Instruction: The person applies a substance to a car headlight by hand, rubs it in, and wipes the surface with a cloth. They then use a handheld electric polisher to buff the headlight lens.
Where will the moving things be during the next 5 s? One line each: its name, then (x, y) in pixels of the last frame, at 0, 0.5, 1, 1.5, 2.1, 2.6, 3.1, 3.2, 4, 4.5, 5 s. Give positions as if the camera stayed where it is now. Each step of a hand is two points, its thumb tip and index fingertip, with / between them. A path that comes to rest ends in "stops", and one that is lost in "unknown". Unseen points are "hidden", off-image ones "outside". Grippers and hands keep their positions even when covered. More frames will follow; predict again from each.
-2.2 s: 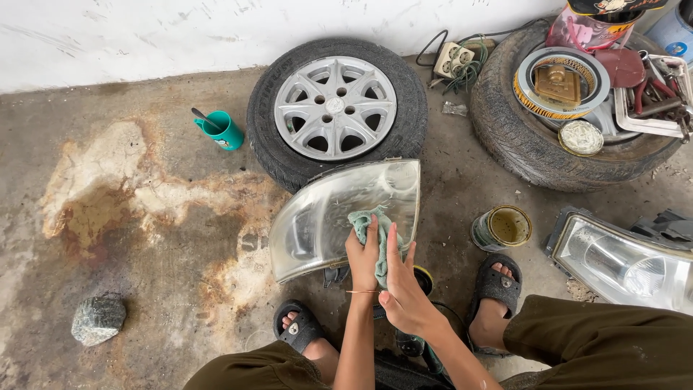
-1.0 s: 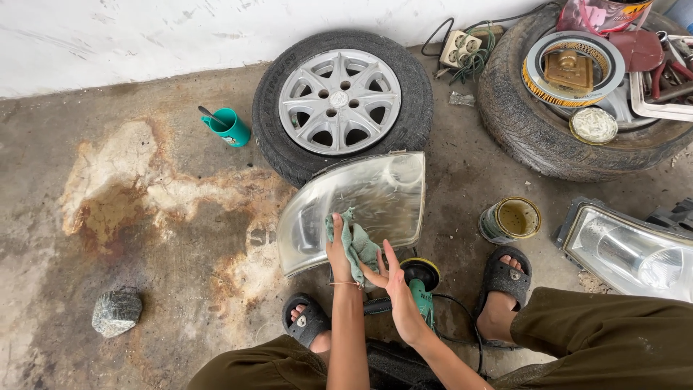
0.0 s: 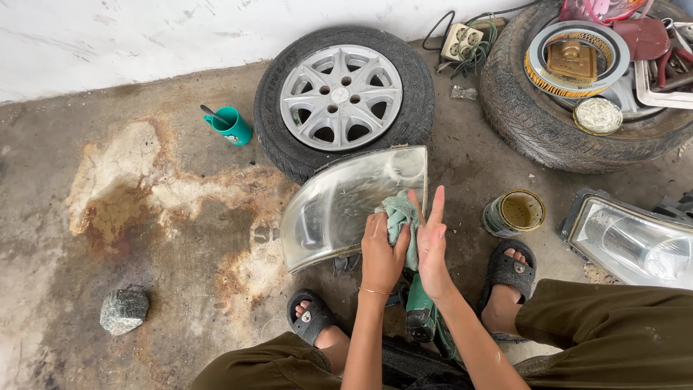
light green cloth: (402, 220) (388, 234) (391, 221) (392, 228) (390, 223) (393, 193) (385, 112) stops
green and black electric polisher: (421, 307) (421, 307) (421, 307) (421, 307) (421, 307) (421, 307) (421, 307) (421, 307) (419, 301) (439, 296) (460, 298)
left hand: (406, 224)/(398, 218) (391, 215)/(385, 236) (369, 218)/(386, 214) (371, 220)/(384, 216) (352, 215)/(375, 203) (379, 187)/(364, 184) (379, 162)/(353, 156) (395, 189)/(402, 197) (399, 312)/(392, 285) (438, 321)/(399, 299) (446, 289)/(382, 252)
right hand: (446, 227)/(442, 188) (409, 283)/(427, 213) (395, 250)/(419, 212) (392, 246)/(426, 200) (403, 253)/(449, 195) (400, 205)/(413, 187) (414, 158)/(420, 153) (426, 193)/(428, 195) (422, 340)/(433, 315) (441, 335)/(446, 335) (447, 304)/(460, 314)

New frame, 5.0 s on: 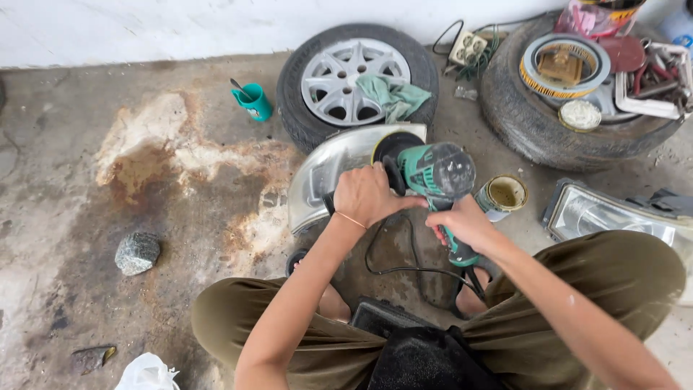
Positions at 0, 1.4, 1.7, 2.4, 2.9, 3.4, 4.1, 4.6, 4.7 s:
green and black electric polisher: (430, 173) (446, 88) (458, 96) (410, 110) (402, 109) (408, 108) (425, 95) (431, 96) (434, 96)
left hand: (426, 210)/(377, 184) (430, 133)/(379, 128) (437, 142)/(386, 131) (411, 148)/(373, 145) (402, 149)/(369, 142) (375, 145)/(370, 144) (379, 144)/(377, 139) (380, 141)/(382, 141) (383, 140)/(384, 139)
right hand: (426, 222)/(435, 229) (437, 143)/(441, 145) (443, 153)/(446, 154) (411, 157)/(416, 161) (410, 153)/(414, 158) (415, 151)/(419, 155) (433, 134)/(437, 140) (437, 135)/(442, 140) (441, 134)/(446, 138)

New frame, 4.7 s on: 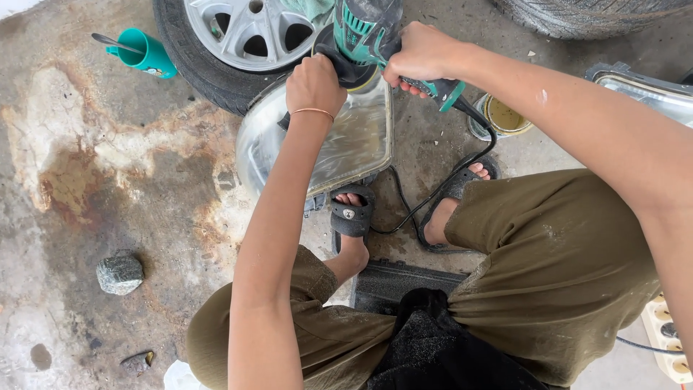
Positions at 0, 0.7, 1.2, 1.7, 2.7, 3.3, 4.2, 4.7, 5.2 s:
green and black electric polisher: (365, 30) (398, 23) (402, 31) (365, 55) (400, 71) (394, 156) (383, 102) (397, 159) (399, 27)
left hand: (322, 86)/(324, 84) (348, 75)/(349, 70) (348, 82)/(349, 82) (328, 108)/(321, 104) (356, 106)/(355, 101) (361, 184)/(356, 181) (344, 139)/(344, 138) (359, 183)/(357, 182) (353, 67)/(355, 64)
right hand: (397, 84)/(405, 90) (425, 76)/(434, 81) (428, 88)/(437, 95) (400, 114)/(404, 119) (407, 131)/(413, 135) (408, 201)/(420, 211) (401, 154)/(406, 149) (409, 203)/(421, 215) (405, 90)/(406, 92)

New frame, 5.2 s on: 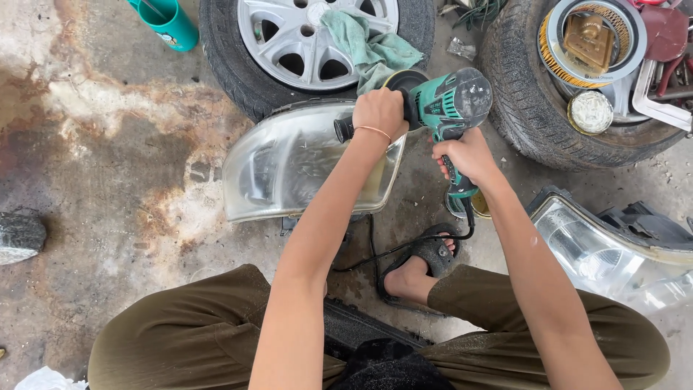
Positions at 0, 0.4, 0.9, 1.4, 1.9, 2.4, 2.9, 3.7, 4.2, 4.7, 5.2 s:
green and black electric polisher: (445, 103) (425, 166) (388, 240) (388, 147) (381, 215) (397, 135) (395, 156) (397, 111) (396, 185) (409, 173) (447, 99)
left hand: (392, 117)/(392, 115) (382, 176)/(378, 175) (356, 251)/(350, 247) (348, 169)/(345, 167) (348, 233)/(345, 232) (358, 162)/(356, 160) (358, 185)/(356, 183) (359, 143)/(357, 141) (366, 213)/(362, 213) (374, 198)/(371, 197) (396, 122)/(392, 120)
right hand: (436, 152)/(436, 154) (423, 211)/(423, 212) (397, 281)/(406, 288) (391, 198)/(399, 204) (395, 258)/(406, 268) (401, 186)/(408, 191) (408, 205)/(410, 198) (408, 164)/(414, 168) (409, 231)/(418, 226) (425, 217)/(424, 208) (442, 151)/(447, 154)

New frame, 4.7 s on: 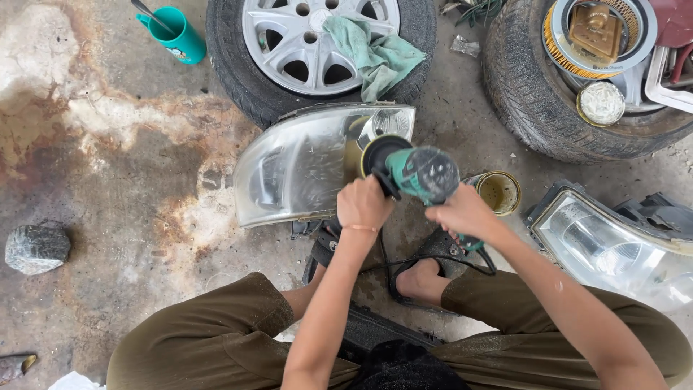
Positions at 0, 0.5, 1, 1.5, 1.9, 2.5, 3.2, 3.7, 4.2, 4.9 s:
green and black electric polisher: (415, 172) (450, 97) (441, 120) (416, 189) (407, 220) (390, 231) (401, 150) (392, 144) (400, 171) (418, 123)
left hand: (381, 199)/(378, 197) (400, 122)/(396, 120) (395, 143)/(389, 141) (381, 210)/(374, 205) (379, 240)/(374, 235) (376, 259)/(371, 261) (397, 194)/(392, 198) (389, 176)/(381, 196) (399, 205)/(388, 222) (412, 162)/(412, 168)
right hand: (432, 215)/(431, 206) (447, 149)/(452, 152) (445, 170)/(448, 174) (425, 235)/(429, 237) (425, 254)/(441, 262) (411, 258)/(416, 242) (438, 175)/(441, 161) (434, 169)/(438, 159) (440, 195)/(449, 190) (459, 147)/(461, 139)

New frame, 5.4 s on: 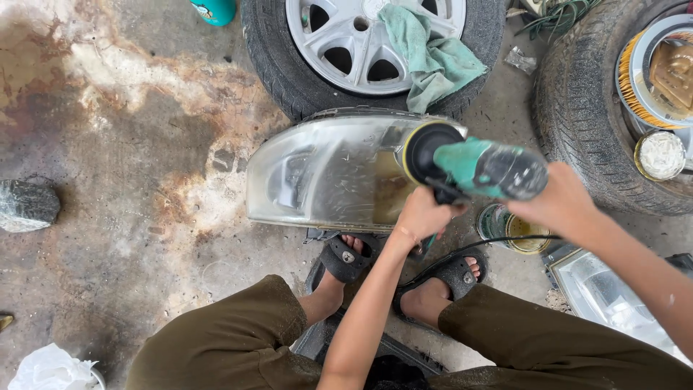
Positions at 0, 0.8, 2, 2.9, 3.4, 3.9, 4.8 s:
green and black electric polisher: (478, 166) (497, 157) (431, 147) (434, 191) (444, 217) (510, 133) (431, 254)
left hand: (465, 206)/(449, 227) (479, 197)/(468, 212) (419, 200)/(411, 206) (422, 242)/(413, 247) (427, 261)/(417, 269) (466, 186)/(461, 192) (396, 283)/(388, 283)
right hand: (507, 200)/(517, 194) (512, 187)/(517, 178) (475, 183)/(480, 185) (474, 227)/(486, 228) (478, 257)/(493, 255) (519, 175)/(521, 153) (440, 296)/(447, 305)

